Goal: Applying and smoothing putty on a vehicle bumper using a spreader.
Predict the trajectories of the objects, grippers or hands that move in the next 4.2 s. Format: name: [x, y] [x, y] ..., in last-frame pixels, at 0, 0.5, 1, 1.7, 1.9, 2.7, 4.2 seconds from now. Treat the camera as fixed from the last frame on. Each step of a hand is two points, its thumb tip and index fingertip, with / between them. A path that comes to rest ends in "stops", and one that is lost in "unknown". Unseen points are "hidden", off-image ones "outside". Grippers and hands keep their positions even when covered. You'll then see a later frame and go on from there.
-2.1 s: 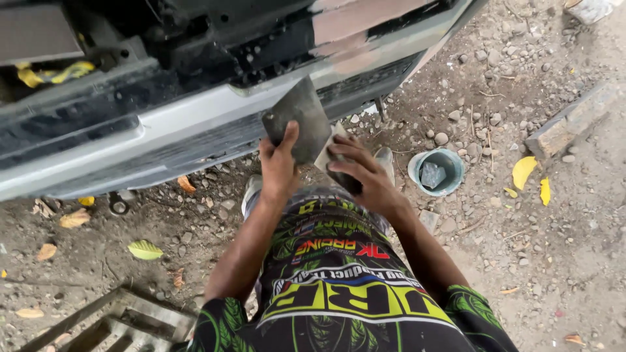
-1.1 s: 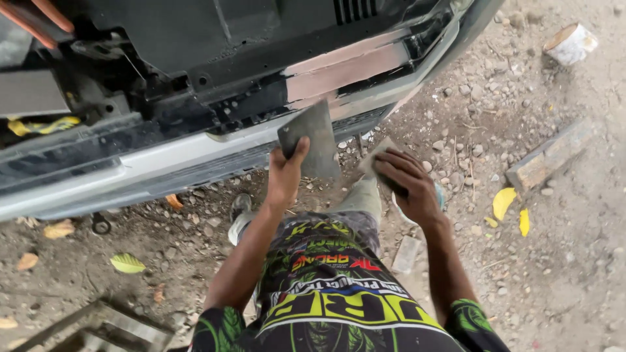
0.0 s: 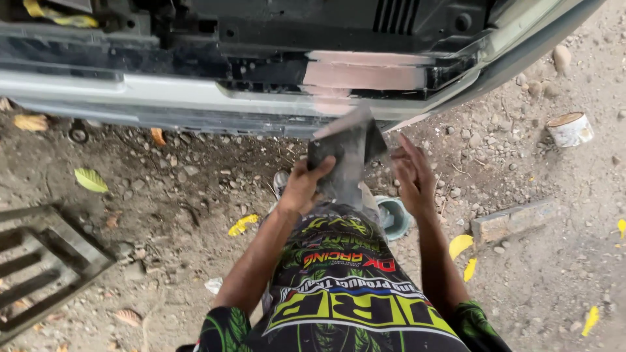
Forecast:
large metal putty scraper: [337, 164] [366, 151] [386, 153] [379, 168] [376, 169] [369, 169] [370, 138]
small black-handled putty spreader: [364, 131] [389, 111] [400, 108] [382, 128] [378, 132] [369, 132] [375, 95]
left hand: [333, 161]/[338, 162] [358, 145]/[364, 149] [378, 151]/[381, 150] [371, 167]/[371, 167] [369, 172]/[371, 168] [362, 172]/[364, 170] [362, 140]/[367, 137]
right hand: [405, 160]/[404, 138] [410, 187]/[396, 164] [452, 179]/[434, 162] [457, 59]/[439, 16] [443, 49]/[423, 14] [453, 44]/[438, 6] [450, 173]/[415, 152]

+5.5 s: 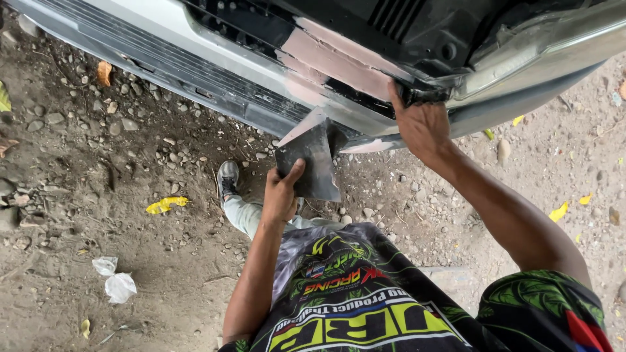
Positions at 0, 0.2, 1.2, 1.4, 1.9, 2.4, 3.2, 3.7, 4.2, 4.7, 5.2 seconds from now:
large metal putty scraper: [309, 162] [307, 164] [303, 170] [303, 171] [294, 177] [307, 179] [331, 190] [321, 194] [345, 200] [309, 135] [232, 82]
small black-handled putty spreader: [325, 127] [322, 129] [317, 134] [317, 136] [307, 142] [324, 141] [339, 154] [327, 161] [368, 160] [332, 156] [328, 103]
left hand: [300, 162]/[306, 162] [298, 163]/[303, 163] [295, 168]/[300, 169] [294, 170]/[300, 170] [286, 176]/[291, 177] [299, 177]/[303, 180] [322, 185]/[328, 186] [311, 188]/[313, 187] [337, 192]/[339, 195] [307, 145]/[307, 148] [226, 84]/[222, 101]
right hand: [409, 107]/[395, 78] [407, 107]/[406, 78] [406, 105]/[396, 73] [411, 110]/[401, 76] [411, 134]/[419, 90] [377, 157]/[380, 127] [363, 217]/[351, 186] [365, 215]/[357, 203] [390, 152]/[366, 151] [323, 177]/[323, 150] [300, 109]/[318, 88]

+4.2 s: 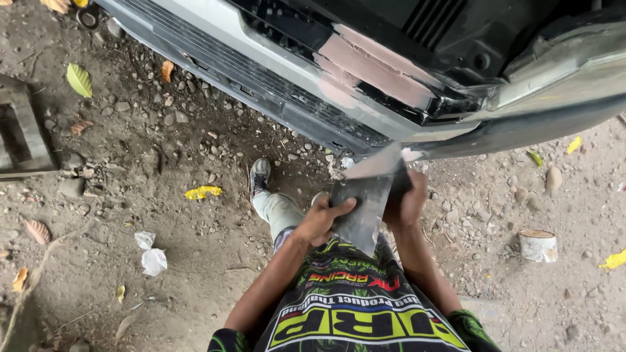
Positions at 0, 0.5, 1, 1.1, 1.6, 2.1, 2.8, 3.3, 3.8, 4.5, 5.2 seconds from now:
large metal putty scraper: [360, 209] [334, 142] [272, 86] [270, 88] [269, 92] [265, 93] [272, 81] [263, 96] [261, 90] [270, 113] [297, 125]
small black-handled putty spreader: [388, 174] [352, 165] [358, 115] [359, 111] [360, 126] [355, 108] [281, 112] [378, 123] [320, 96] [381, 216] [294, 157]
left hand: [353, 200]/[355, 203] [330, 151]/[331, 154] [267, 87]/[262, 102] [265, 89]/[258, 103] [262, 90]/[257, 105] [260, 91]/[252, 106] [267, 79]/[262, 93] [259, 91]/[258, 100] [259, 84]/[261, 92] [266, 109]/[257, 120] [282, 141]/[295, 123]
right hand: [412, 169]/[389, 166] [341, 183]/[345, 157] [331, 117]/[350, 100] [331, 110]/[353, 95] [340, 123]/[362, 113] [333, 102]/[353, 93] [259, 130]/[273, 108] [357, 120]/[378, 110] [308, 96]/[326, 87] [370, 210]/[384, 203] [288, 163]/[294, 147]

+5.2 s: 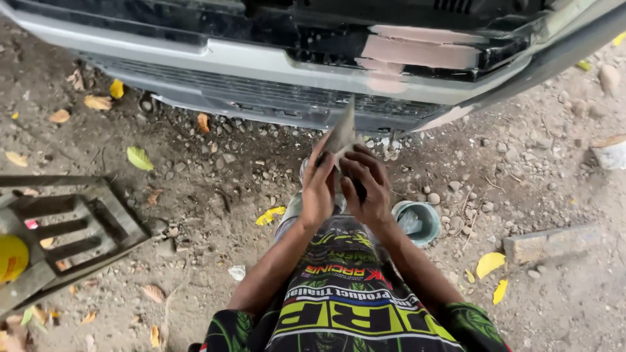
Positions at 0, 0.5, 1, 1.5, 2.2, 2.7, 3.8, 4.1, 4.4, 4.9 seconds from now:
large metal putty scraper: [338, 135] [305, 165] [283, 152] [281, 174] [303, 180] [303, 188] [299, 196] stops
small black-handled putty spreader: [350, 166] [340, 174] [299, 181] [351, 151] [354, 134] [386, 52] [387, 36] [388, 34] [395, 34] [376, 46]
left hand: [331, 157]/[335, 133] [302, 172]/[305, 164] [279, 167]/[286, 135] [273, 166]/[276, 167] [295, 170]/[296, 167] [295, 180]/[298, 178] [289, 189]/[291, 188] stops
right hand: [348, 175]/[347, 157] [330, 175]/[331, 151] [293, 185]/[289, 171] [353, 167]/[349, 144] [358, 144]/[359, 129] [408, 68]/[394, 50] [406, 56]/[397, 36] [406, 57]/[400, 34] [412, 56]/[407, 36] [396, 63]/[385, 51]

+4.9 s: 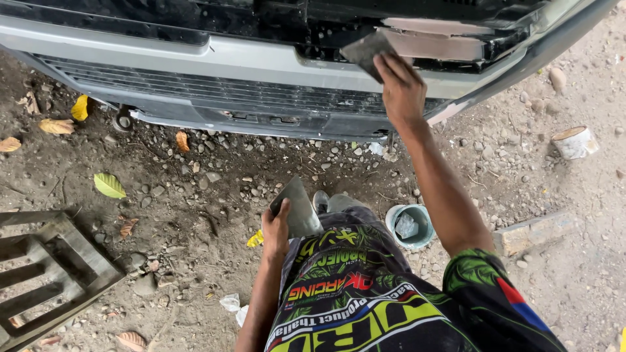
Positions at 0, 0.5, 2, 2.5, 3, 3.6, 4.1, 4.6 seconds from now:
large metal putty scraper: [297, 208] [316, 204] [282, 208] [284, 207] [305, 214] [294, 176] [285, 187] [296, 180]
small black-handled putty spreader: [368, 54] [341, 164] [386, 53] [360, 61] [329, 162] [315, 204] [315, 184] [315, 201]
left hand: [287, 202]/[290, 203] [303, 186]/[311, 185] [268, 201]/[270, 200] [270, 202]/[272, 201] [292, 197]/[296, 196] [299, 183]/[287, 155] [281, 176]/[292, 165] [307, 178]/[299, 149]
right hand: [388, 69]/[377, 58] [352, 166]/[353, 162] [406, 69]/[397, 51] [382, 62]/[371, 60] [338, 166]/[332, 155] [313, 210]/[305, 186] [314, 201]/[299, 195] [317, 203]/[309, 178]

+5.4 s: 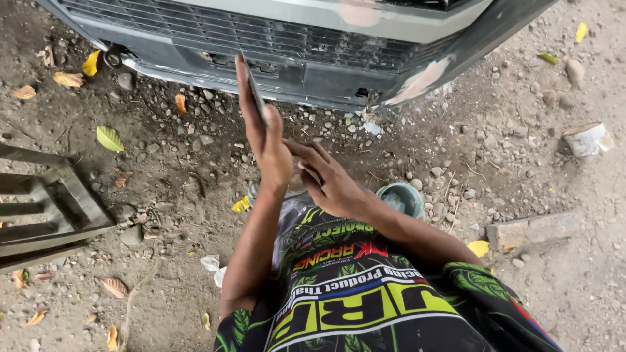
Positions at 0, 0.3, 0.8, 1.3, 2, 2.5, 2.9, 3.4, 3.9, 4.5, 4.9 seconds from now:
large metal putty scraper: [254, 90] [299, 129] [284, 150] [283, 147] [284, 144] [286, 144] [287, 143] [287, 144] [288, 145] [335, 158] [301, 144]
small black-handled putty spreader: [306, 172] [321, 137] [387, 69] outside outside outside outside outside outside [358, 118] [375, 113]
left hand: [272, 111]/[248, 76] [293, 130]/[288, 97] [260, 139]/[261, 123] [259, 137]/[262, 123] [263, 135]/[268, 122] [264, 134]/[269, 120] [264, 134]/[269, 120] [266, 135]/[271, 121] [266, 135]/[271, 122] [327, 137]/[336, 135] [291, 123]/[296, 107]
right hand: [306, 170]/[291, 140] [318, 147]/[310, 112] [392, 75]/[390, 70] [405, 8]/outside outside outside outside outside outside [374, 122]/[374, 109] [382, 108]/[381, 90]

